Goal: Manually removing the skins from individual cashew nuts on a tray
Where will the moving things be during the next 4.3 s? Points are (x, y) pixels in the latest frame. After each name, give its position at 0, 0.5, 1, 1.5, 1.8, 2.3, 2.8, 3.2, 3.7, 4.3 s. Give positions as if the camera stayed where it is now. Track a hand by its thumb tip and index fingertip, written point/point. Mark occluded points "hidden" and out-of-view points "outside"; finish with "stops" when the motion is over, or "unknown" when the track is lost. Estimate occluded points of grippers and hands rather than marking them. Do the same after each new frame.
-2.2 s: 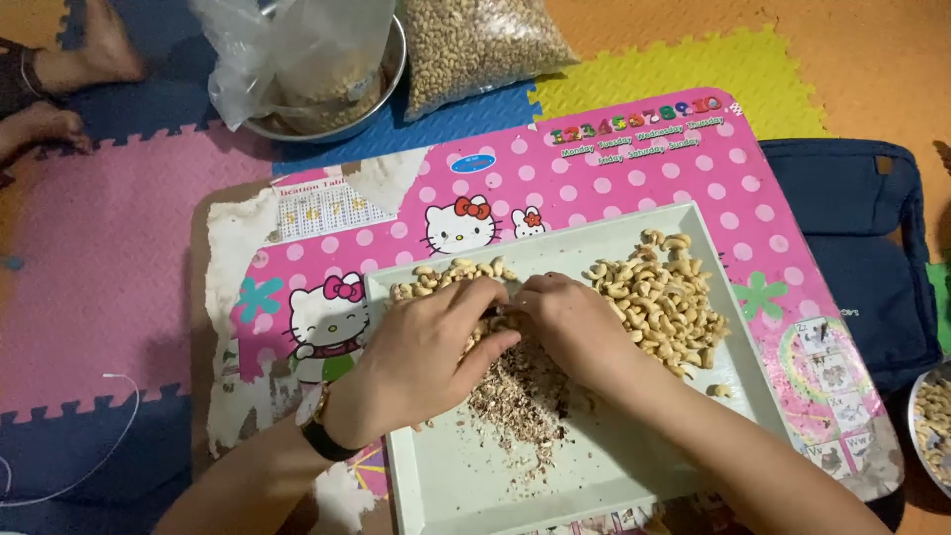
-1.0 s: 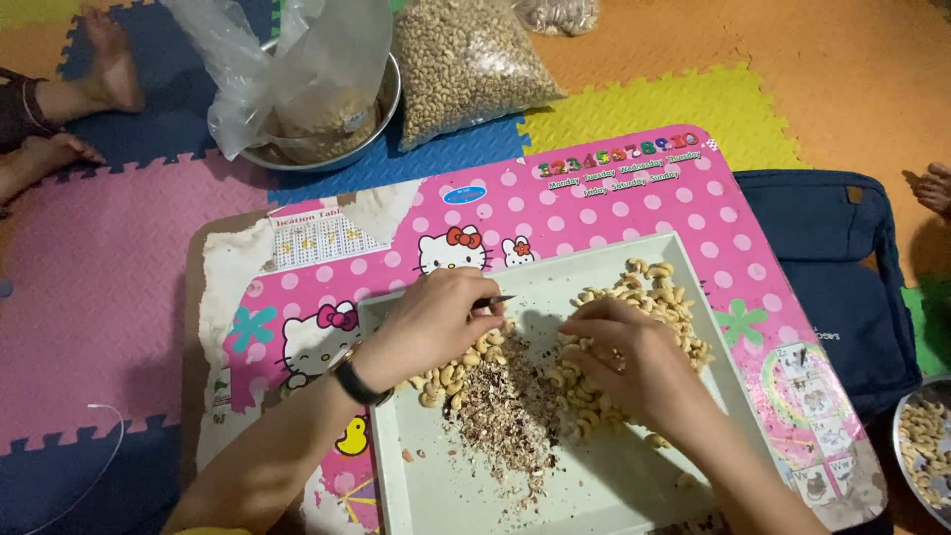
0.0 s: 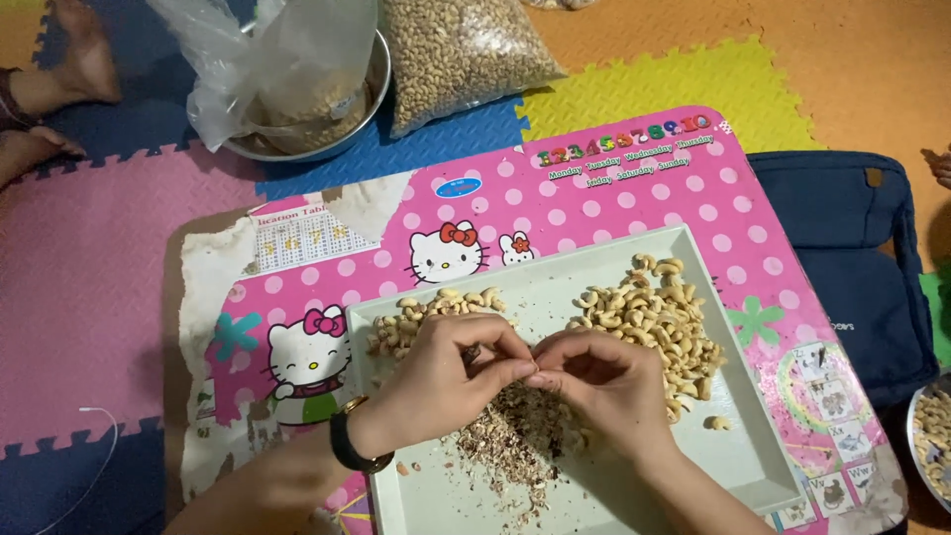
small black peeling knife: (471, 355) (468, 356) (465, 358) (461, 362) (467, 380) (471, 357) (472, 343) (474, 343) (495, 365) (465, 335)
cashew nut with brown skin: (533, 367) (540, 382) (539, 377) (540, 386) (541, 361) (541, 358) (528, 353) (530, 350) (523, 349) (528, 357)
left hand: (522, 371)/(525, 371) (530, 384)/(529, 387) (522, 385)/(526, 380) (524, 394)/(522, 394) (527, 375)/(531, 366) (520, 369)/(530, 355) (516, 373)/(521, 378) (516, 373)/(521, 378) (517, 380)/(514, 370) (506, 372)/(510, 375)
right hand: (535, 383)/(543, 370) (544, 396)/(541, 381) (547, 391)/(542, 363) (548, 396)/(552, 386) (551, 375)/(550, 361) (556, 370)/(552, 340) (539, 378)/(537, 358) (542, 378)/(538, 355) (536, 379)/(528, 360) (543, 372)/(538, 347)

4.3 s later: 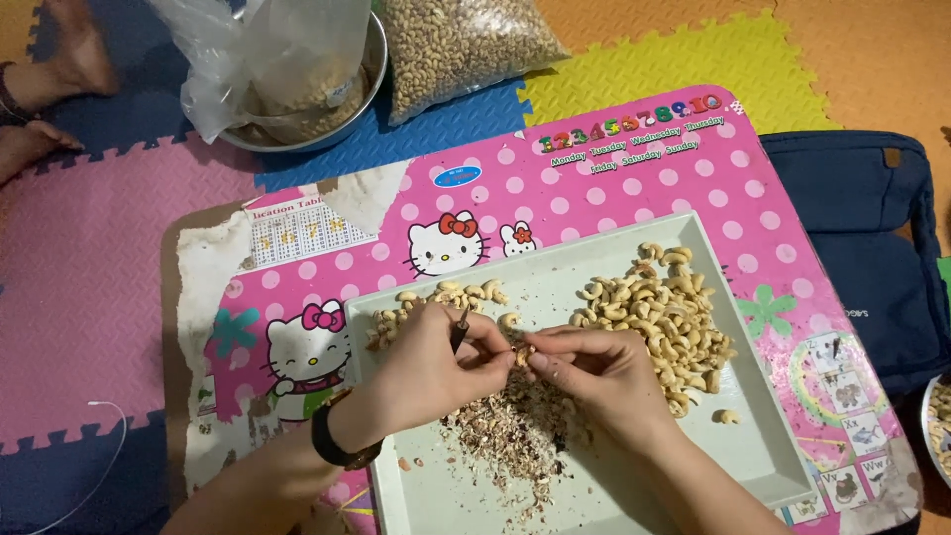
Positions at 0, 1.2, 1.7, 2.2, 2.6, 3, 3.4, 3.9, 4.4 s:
small black peeling knife: (458, 334) (488, 367) (504, 367) (473, 333) (479, 345) (489, 347) (516, 372) (469, 329) (476, 338)
left hand: (500, 372)/(505, 374) (510, 378)/(506, 366) (509, 368)/(505, 362) (509, 366)/(509, 366) (511, 372)/(509, 363) (511, 371)/(509, 362) (515, 379)/(513, 333) (512, 348)/(507, 350) (517, 359)/(517, 355)

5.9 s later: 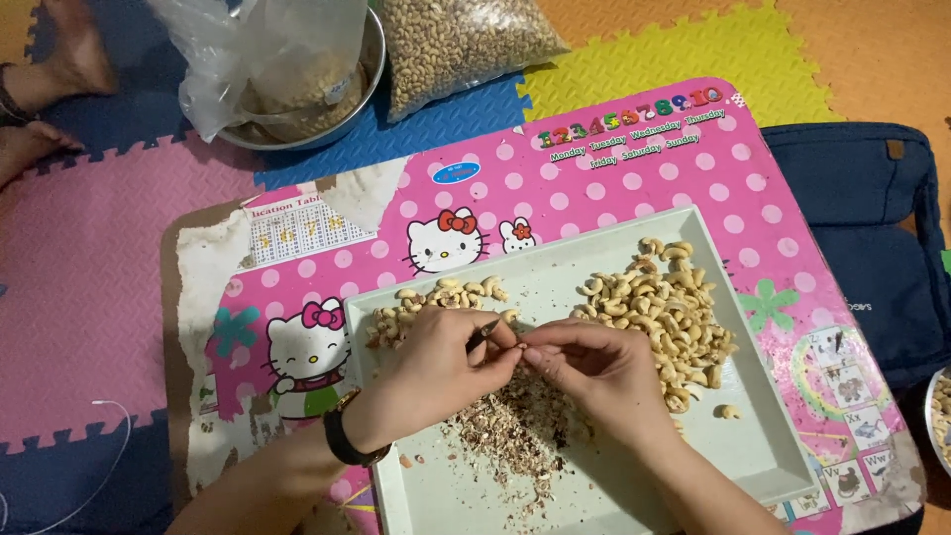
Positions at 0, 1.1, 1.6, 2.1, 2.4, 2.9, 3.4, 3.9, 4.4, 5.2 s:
small black peeling knife: (478, 337) (472, 339) (470, 347) (461, 335) (463, 334) (465, 335) (463, 341) (464, 335) (455, 330) (468, 339)

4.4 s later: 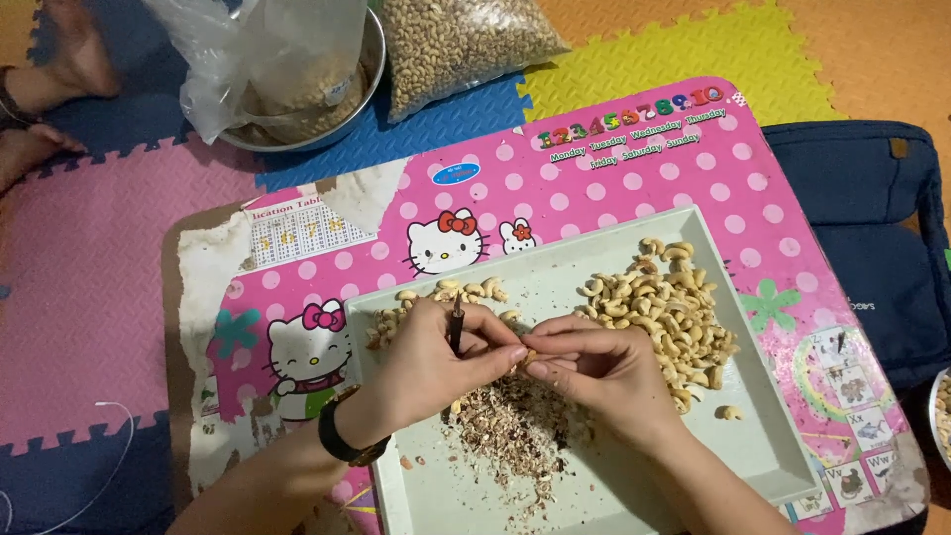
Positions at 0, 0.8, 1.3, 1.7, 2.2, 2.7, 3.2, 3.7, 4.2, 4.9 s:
small black peeling knife: (455, 330) (467, 339) (476, 352) (464, 339) (460, 340) (471, 348) (472, 337) (473, 349) (479, 351) (499, 354)
left hand: (514, 358)/(518, 356) (514, 358)/(516, 353) (515, 363)/(511, 355) (511, 361)/(509, 356) (509, 352)/(514, 345) (512, 360)/(512, 352) (511, 371)/(504, 368) (515, 367)/(515, 359) (514, 365)/(514, 355) (507, 371)/(505, 357)

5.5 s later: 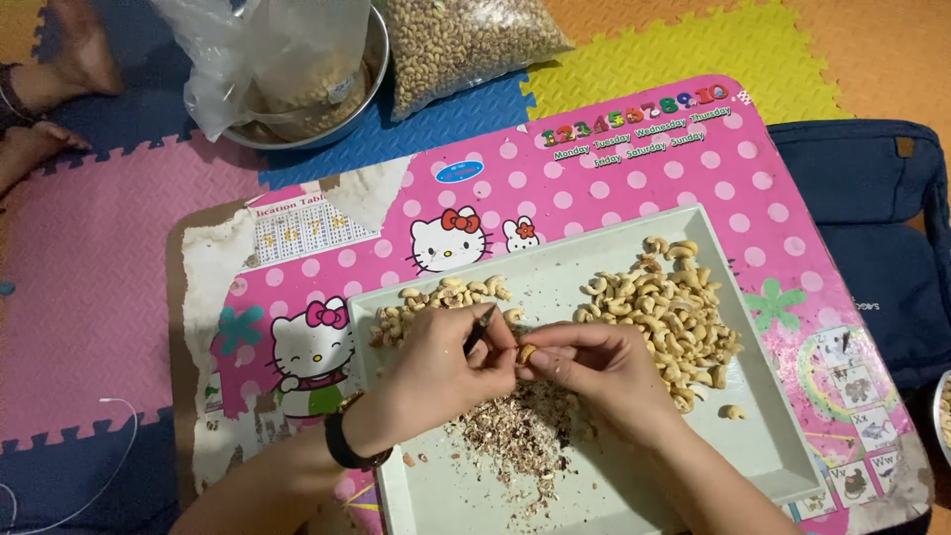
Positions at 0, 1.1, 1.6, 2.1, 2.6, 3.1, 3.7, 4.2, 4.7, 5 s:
small black peeling knife: (477, 331) (468, 344) (477, 350) (477, 351) (506, 357) (471, 360) (438, 355) (470, 355) (511, 359) (523, 365)
pale cashew nut with skin flecks: hidden hidden hidden hidden hidden (492, 338) (514, 340) (540, 351) stops
left hand: (513, 372)/(506, 362) (513, 350)/(519, 344) (519, 358)/(517, 355) (520, 357)/(521, 341) (515, 365)/(516, 346) (488, 355)/(487, 353) (499, 349)/(504, 340) (528, 366)/(511, 333) (505, 368)/(529, 312) (511, 374)/(544, 329)
right hand: (540, 368)/(527, 343) (547, 357)/(529, 333) (543, 357)/(533, 330) (548, 354)/(541, 334) (532, 364)/(530, 353) (625, 346)/(611, 317) (548, 375)/(537, 336) (548, 355)/(537, 341) (552, 359)/(529, 340) (556, 357)/(535, 344)

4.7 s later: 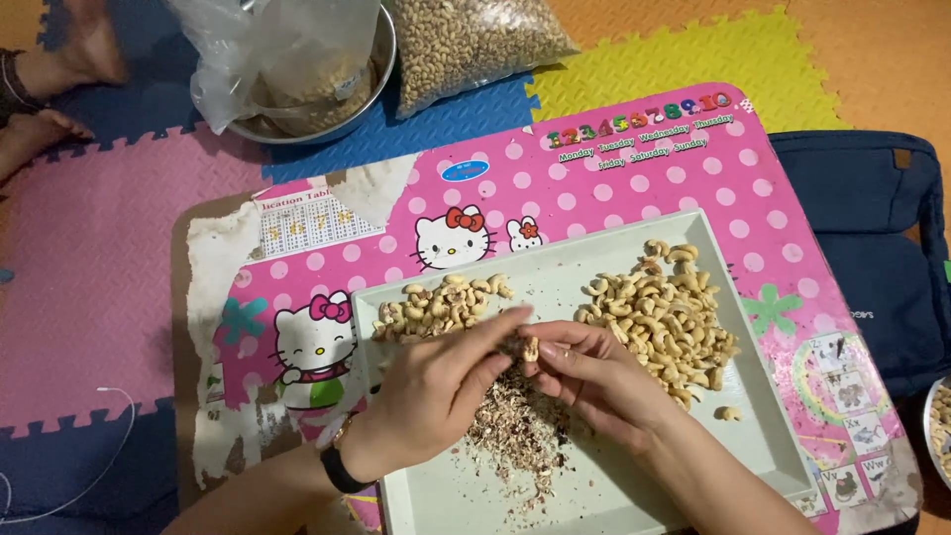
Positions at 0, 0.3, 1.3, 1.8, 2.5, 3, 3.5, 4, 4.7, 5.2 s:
small black peeling knife: (505, 349) (516, 355) (514, 357) (520, 354) (515, 359) (378, 389) (376, 386) (375, 386) (379, 383) (379, 373)
left hand: (499, 359)/(523, 304) (505, 364)/(537, 321) (495, 366)/(536, 319) (506, 370)/(539, 316) (483, 355)/(529, 315) (499, 355)/(530, 315) (500, 360)/(531, 316) (504, 361)/(534, 320) (503, 359)/(537, 319) (494, 355)/(542, 318)
right hand: (545, 353)/(524, 334) (550, 352)/(530, 338) (546, 361)/(534, 348) (544, 363)/(534, 347) (541, 361)/(533, 346) (541, 365)/(537, 348) (538, 366)/(537, 349) (538, 368)/(539, 349) (540, 368)/(535, 347) (540, 368)/(526, 344)

